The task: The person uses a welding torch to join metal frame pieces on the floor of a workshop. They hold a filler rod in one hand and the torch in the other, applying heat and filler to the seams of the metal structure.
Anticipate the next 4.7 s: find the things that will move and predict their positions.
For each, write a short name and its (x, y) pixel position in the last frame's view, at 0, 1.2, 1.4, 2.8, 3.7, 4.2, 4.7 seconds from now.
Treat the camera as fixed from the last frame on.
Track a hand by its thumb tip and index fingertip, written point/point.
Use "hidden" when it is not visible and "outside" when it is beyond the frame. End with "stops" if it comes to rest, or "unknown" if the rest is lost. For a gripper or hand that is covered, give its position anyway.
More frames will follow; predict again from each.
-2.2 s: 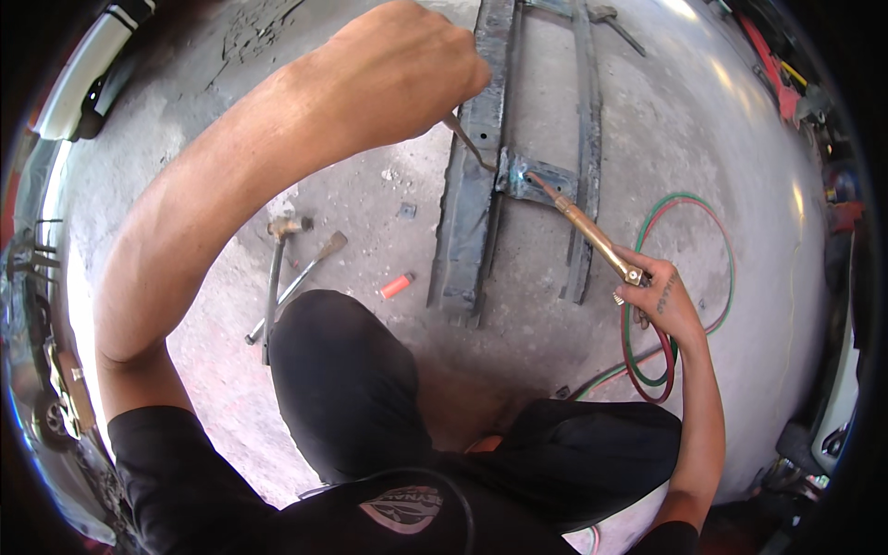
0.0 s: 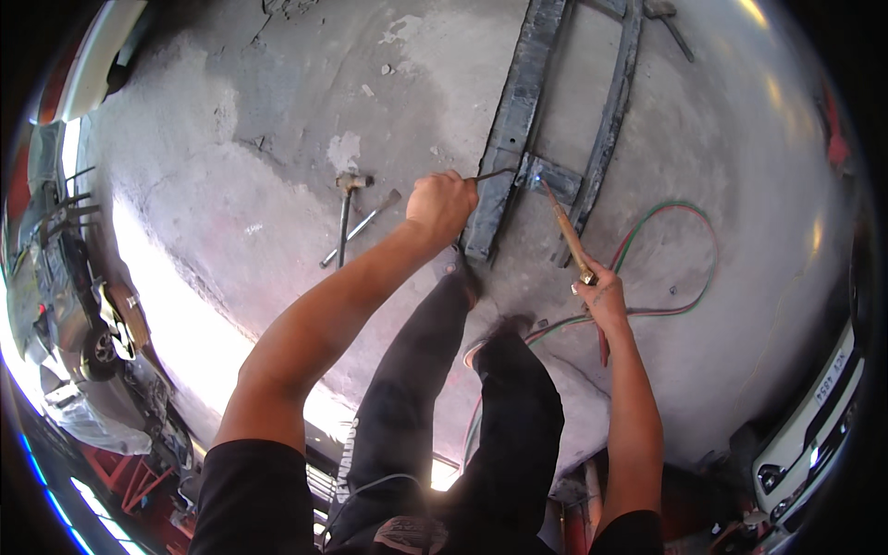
brass welding torch: (569, 233) (589, 222) (591, 224) (577, 210) (573, 202) stops
long dark metal rod: (486, 176) (525, 194) (539, 199) (519, 177) (500, 152) (493, 149) (487, 147)
left hand: (451, 203)/(452, 196) (530, 252)/(523, 233) (560, 255)/(549, 243) (519, 232)/(517, 228) (472, 200)/(476, 195) (451, 188)/(456, 182) (442, 185)/(448, 177)
right hand: (577, 287)/(582, 255) (599, 275)/(602, 240) (602, 280)/(603, 245) (586, 250)/(586, 223) (583, 251)/(588, 223) (587, 249)/(591, 222) (587, 241)/(589, 215)

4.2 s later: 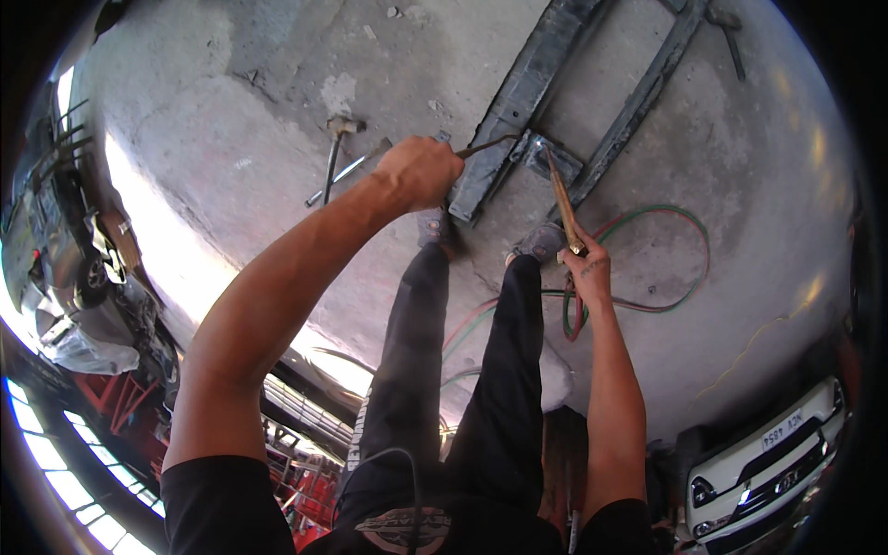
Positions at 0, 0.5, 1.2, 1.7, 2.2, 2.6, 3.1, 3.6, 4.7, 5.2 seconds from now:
long dark metal rod: (480, 147) (475, 143) (471, 140) (469, 139) (466, 138) (465, 137) stops
left hand: (428, 184)/(435, 177) (420, 179)/(428, 169) (414, 173)/(422, 159) (407, 165)/(424, 153) (411, 162)/(419, 152) (400, 159)/(424, 147) (406, 157)/(418, 148) (395, 152)/(423, 141) (390, 143)/(418, 135) (393, 143)/(418, 134)

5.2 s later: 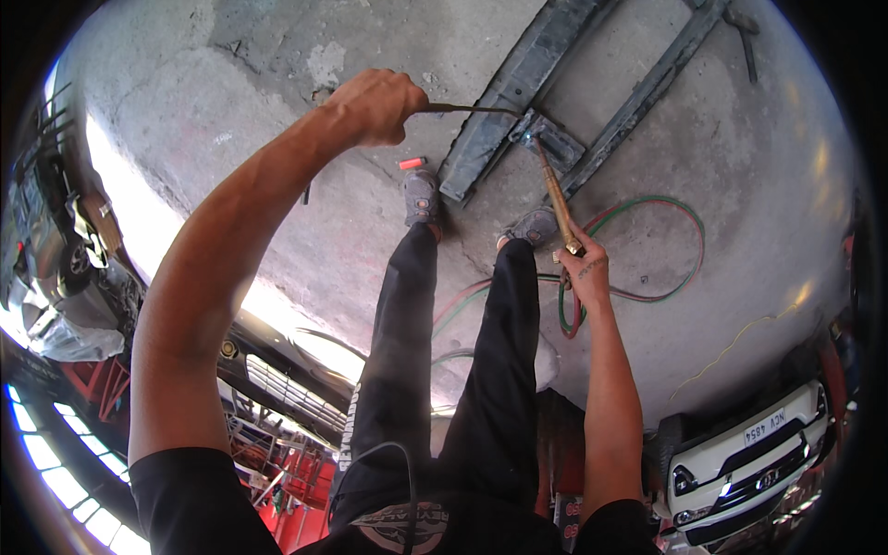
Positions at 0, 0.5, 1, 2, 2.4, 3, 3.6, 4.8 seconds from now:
long dark metal rod: (461, 108) (458, 107) (454, 105) (452, 105) (450, 103) (454, 110) (489, 177) (488, 143)
left hand: (384, 117)/(412, 109) (382, 113)/(408, 107) (379, 110)/(407, 104) (379, 115)/(400, 101) (375, 105)/(403, 97) (379, 115)/(406, 107) (470, 245)/(470, 223) (430, 181)/(440, 180)

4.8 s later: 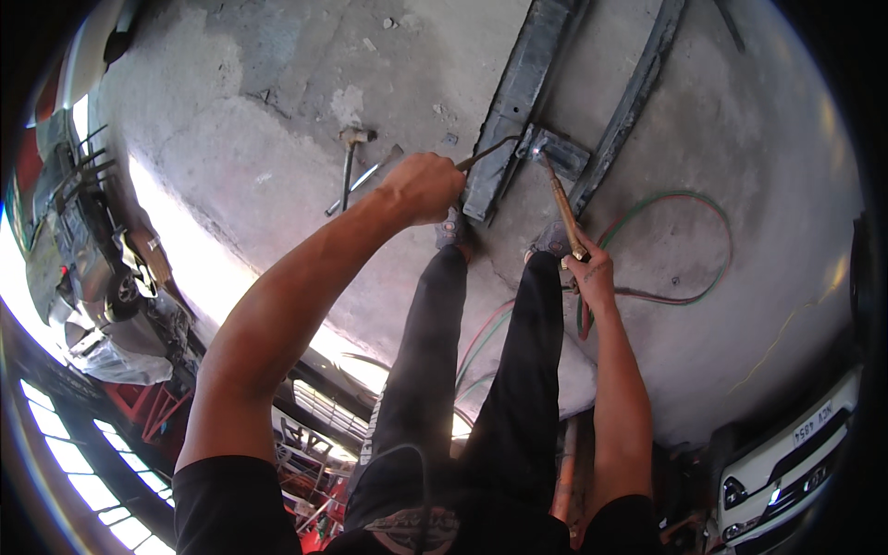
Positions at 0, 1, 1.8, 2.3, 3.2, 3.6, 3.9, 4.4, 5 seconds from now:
brass welding torch: (563, 207) (563, 203) (563, 203) (561, 206) (570, 189) (570, 185) (570, 186) (570, 189) (574, 194)
long dark metal rod: (480, 155) (465, 147) (461, 144) (460, 143) (459, 141) (457, 140) (457, 140) (459, 140) (506, 185)
left hand: (434, 195)/(443, 194) (413, 187)/(423, 181) (403, 176)/(418, 173) (400, 170)/(417, 167) (404, 167)/(414, 163) (394, 164)/(417, 160) (393, 160)/(421, 153) (396, 165)/(423, 156) (509, 249)/(507, 241)
right hand: (568, 257)/(574, 227) (571, 253)/(576, 221) (571, 254)/(576, 223) (571, 257)/(574, 225) (573, 239)/(583, 210) (573, 239)/(582, 210) unknown

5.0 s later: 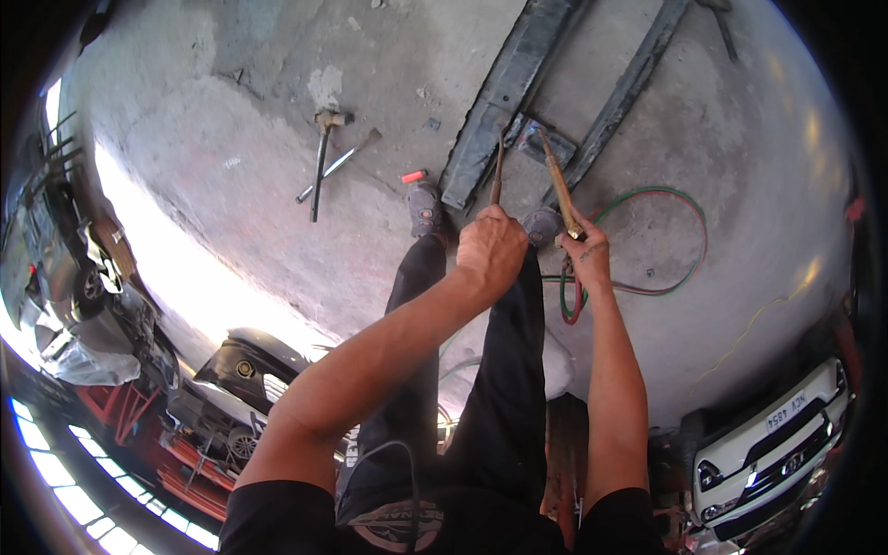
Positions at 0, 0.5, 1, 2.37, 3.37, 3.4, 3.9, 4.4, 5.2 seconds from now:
long dark metal rod: (498, 176) (457, 144) (454, 142) (435, 131) (431, 134) (431, 134) (430, 127) stops
left hand: (499, 243)/(497, 234) (411, 169)/(418, 165) (408, 174)/(410, 165) (375, 149)/(390, 142) (368, 145)/(384, 141) (367, 146)/(384, 142) (367, 138)/(382, 133) (364, 137)/(380, 130) (363, 131)/(377, 125)

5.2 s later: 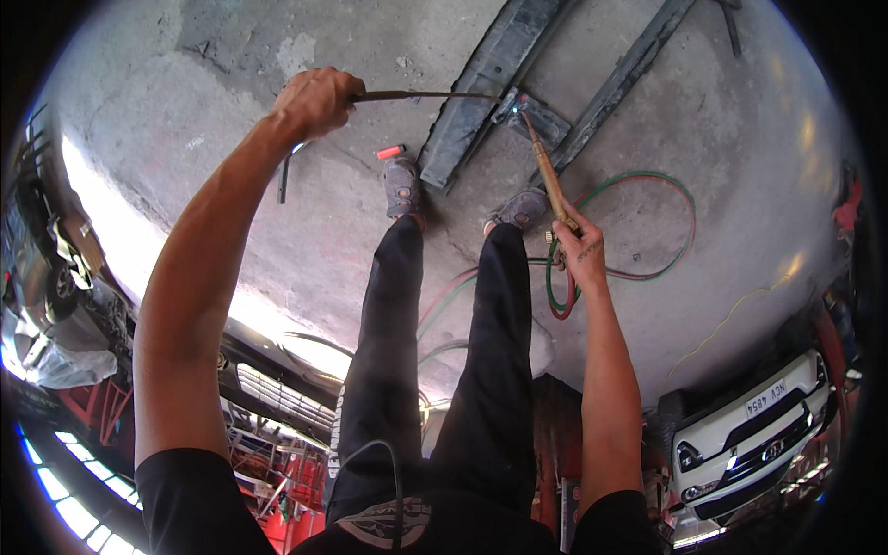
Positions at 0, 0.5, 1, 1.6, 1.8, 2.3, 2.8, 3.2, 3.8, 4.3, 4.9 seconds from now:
left hand: (339, 102)/(355, 95) (339, 103)/(353, 94) (334, 103)/(351, 92) (331, 102)/(350, 89) (330, 101)/(350, 88) (328, 92)/(347, 85) (328, 89)/(345, 80) (331, 87)/(345, 80) (333, 83)/(341, 79) (325, 88)/(342, 78) (326, 86)/(344, 77)

